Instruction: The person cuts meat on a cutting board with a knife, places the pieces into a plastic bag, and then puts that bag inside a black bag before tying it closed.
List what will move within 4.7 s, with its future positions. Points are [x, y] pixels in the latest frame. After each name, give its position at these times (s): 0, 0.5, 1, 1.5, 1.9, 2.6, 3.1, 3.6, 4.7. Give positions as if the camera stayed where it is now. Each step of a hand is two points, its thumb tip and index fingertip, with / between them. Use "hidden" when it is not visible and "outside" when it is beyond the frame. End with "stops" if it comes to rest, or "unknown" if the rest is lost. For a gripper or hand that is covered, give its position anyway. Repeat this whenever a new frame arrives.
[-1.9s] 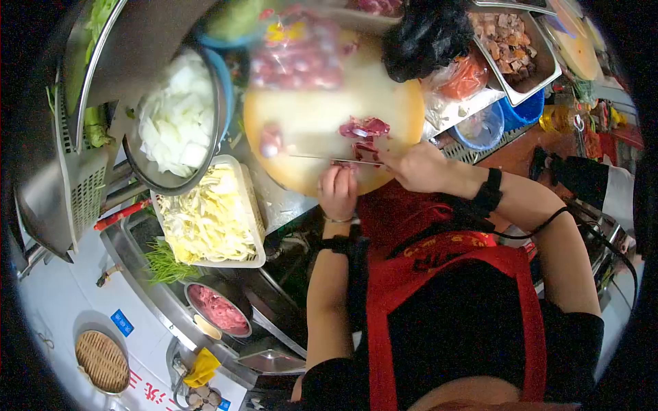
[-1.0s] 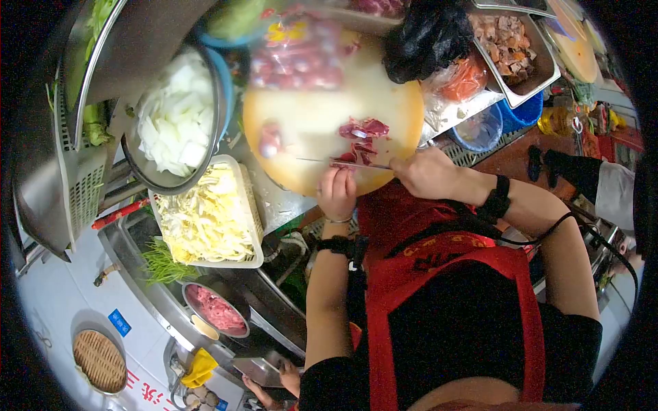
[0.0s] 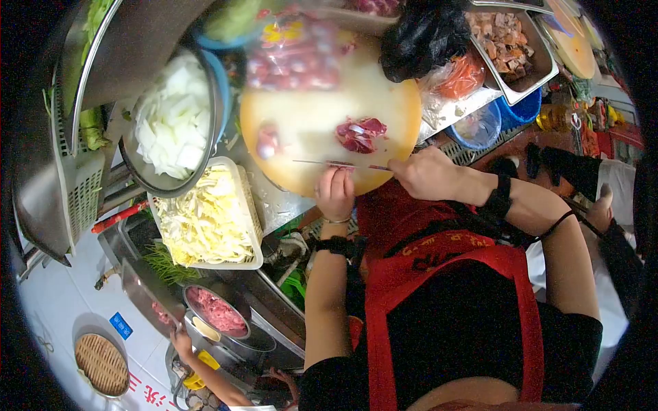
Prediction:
steel kitchen cleaver: [345, 164] [328, 164] [349, 166] [335, 167] [328, 163] [352, 139] [349, 164] [352, 169] [332, 167]
right hand: [405, 181]/[396, 169] [378, 178]/[371, 168] [404, 179]/[405, 172] [387, 181]/[384, 173] [385, 173]/[373, 157] [397, 157]/[379, 130] [405, 179]/[400, 167] [411, 183]/[398, 169] [383, 183]/[373, 168]

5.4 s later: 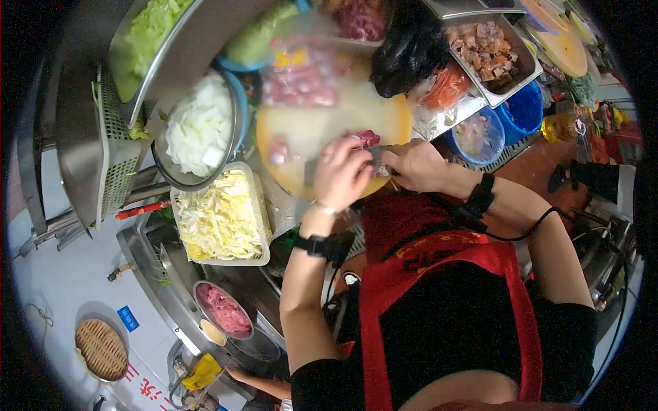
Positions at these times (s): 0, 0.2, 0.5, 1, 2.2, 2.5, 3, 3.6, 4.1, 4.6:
steel kitchen cleaver: [372, 161] [380, 162] [399, 156] [393, 166] [374, 157] [380, 141] [382, 141] [380, 142] [373, 161] [362, 152]
raw meat chunk with silvery membrane: [279, 151] [279, 151] [279, 151] [279, 151] [283, 152] [314, 154] [334, 163] [348, 166] [353, 165] [353, 164]
left hand: [366, 166]/[367, 159] [351, 153]/[355, 148] [330, 158]/[327, 149] [377, 136]/[351, 124] [295, 153]/[280, 140] [317, 155]/[309, 145] [343, 180]/[342, 168] [351, 168]/[348, 160] [357, 170]/[352, 165] [355, 167]/[352, 164]
right hand: [396, 175]/[389, 158] [412, 174]/[405, 158] [454, 176]/[443, 157] [417, 185]/[406, 183] [424, 179]/[410, 166] [425, 170]/[418, 153] [422, 172]/[419, 154] [423, 165]/[415, 149] [425, 177]/[414, 166] [412, 169]/[405, 158]

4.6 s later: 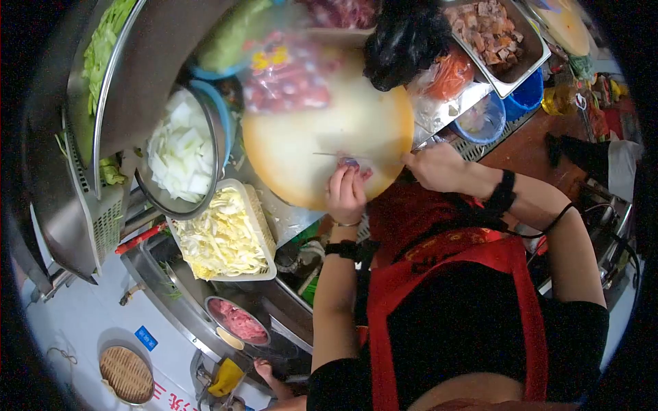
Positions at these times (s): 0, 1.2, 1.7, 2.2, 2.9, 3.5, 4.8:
steel kitchen cleaver: [362, 156] [337, 165] [356, 164] [339, 166] [333, 169] [335, 172] [354, 171]
right hand: [418, 171]/[409, 160] [393, 172]/[381, 161] [420, 172]/[410, 160] [391, 171]/[369, 156] [385, 176]/[366, 164] [386, 177]/[363, 164] [407, 178]/[402, 169]

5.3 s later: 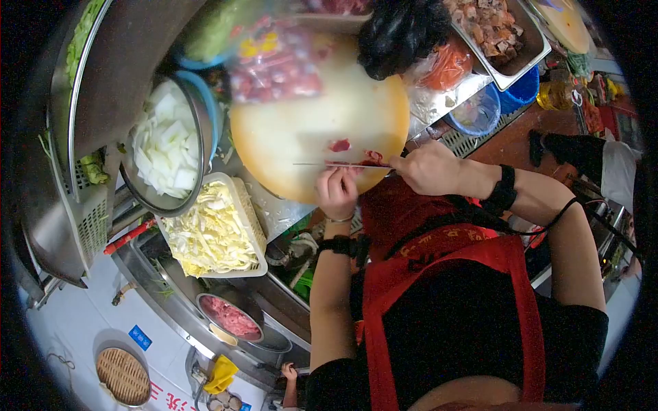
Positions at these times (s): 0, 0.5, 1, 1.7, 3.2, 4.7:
steel kitchen cleaver: [347, 165] [344, 168] [344, 159] [320, 167] [327, 172] [321, 175]
raw meat chunk with silvery membrane: [344, 171] [341, 173] [345, 170] [338, 174] [334, 178] [335, 179]
right hand: [408, 173]/[397, 161] [404, 181]/[385, 162] [397, 169]/[390, 160] [375, 182]/[366, 169] [383, 181]/[377, 172] [377, 183]/[371, 175]

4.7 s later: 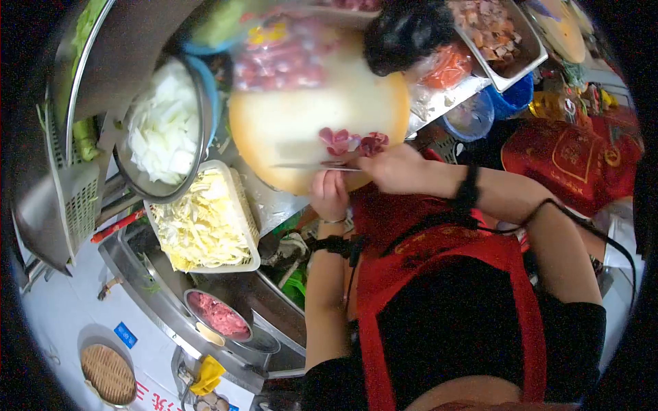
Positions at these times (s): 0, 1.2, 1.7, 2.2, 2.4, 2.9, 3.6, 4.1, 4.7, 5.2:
steel kitchen cleaver: [321, 166] [341, 140] [347, 151] [305, 154] [320, 154] [343, 136] [338, 142] [344, 158] [331, 164] [339, 149]
raw meat chunk with silvery membrane: [333, 172] [335, 160] [334, 159] [329, 162] [330, 161] [330, 158] [329, 161] [329, 163] [332, 169] [330, 159]
right hand: [377, 176]/[371, 168] [394, 164]/[389, 153] [400, 166]/[397, 155] [367, 164]/[359, 155] [378, 163]/[371, 153] [393, 153]/[377, 132] [388, 161]/[376, 138] [399, 167]/[383, 153] [383, 173]/[373, 161] [395, 165]/[385, 152]

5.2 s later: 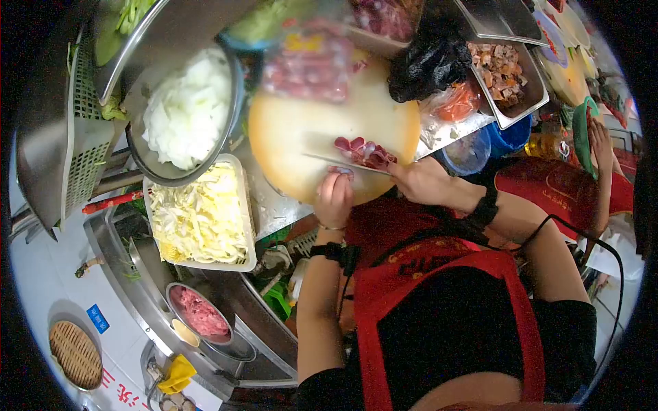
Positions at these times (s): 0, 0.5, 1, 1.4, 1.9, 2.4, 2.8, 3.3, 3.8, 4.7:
steel kitchen cleaver: [352, 164] [317, 164] [349, 164] [330, 170] [318, 167] [345, 171] [329, 169] [331, 167] [349, 174] [346, 169]
right hand: [401, 186]/[394, 173] [369, 180]/[363, 169] [399, 181]/[393, 170] [385, 186]/[368, 167] [371, 186]/[357, 169] [396, 184]/[395, 177] [385, 186]/[362, 165] [380, 186]/[372, 171] [402, 189]/[388, 172] [392, 182]/[388, 171]

